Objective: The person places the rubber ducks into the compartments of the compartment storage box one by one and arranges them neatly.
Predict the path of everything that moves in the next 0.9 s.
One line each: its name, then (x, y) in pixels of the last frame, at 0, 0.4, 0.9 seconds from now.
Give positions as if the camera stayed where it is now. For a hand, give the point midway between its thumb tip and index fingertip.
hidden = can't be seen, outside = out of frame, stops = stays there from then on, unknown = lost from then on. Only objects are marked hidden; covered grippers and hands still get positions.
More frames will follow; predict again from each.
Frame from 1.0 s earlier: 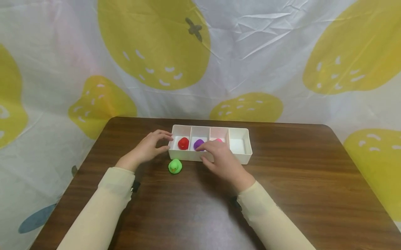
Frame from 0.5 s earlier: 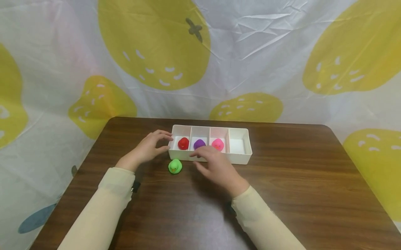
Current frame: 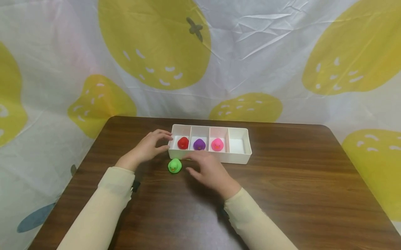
right hand: (188, 161) (184, 163) (178, 163)

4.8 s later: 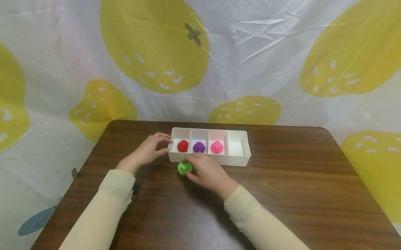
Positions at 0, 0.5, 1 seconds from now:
green rubber duck: (185, 168) (189, 166) (195, 161)
right hand: (187, 165) (192, 163) (197, 159)

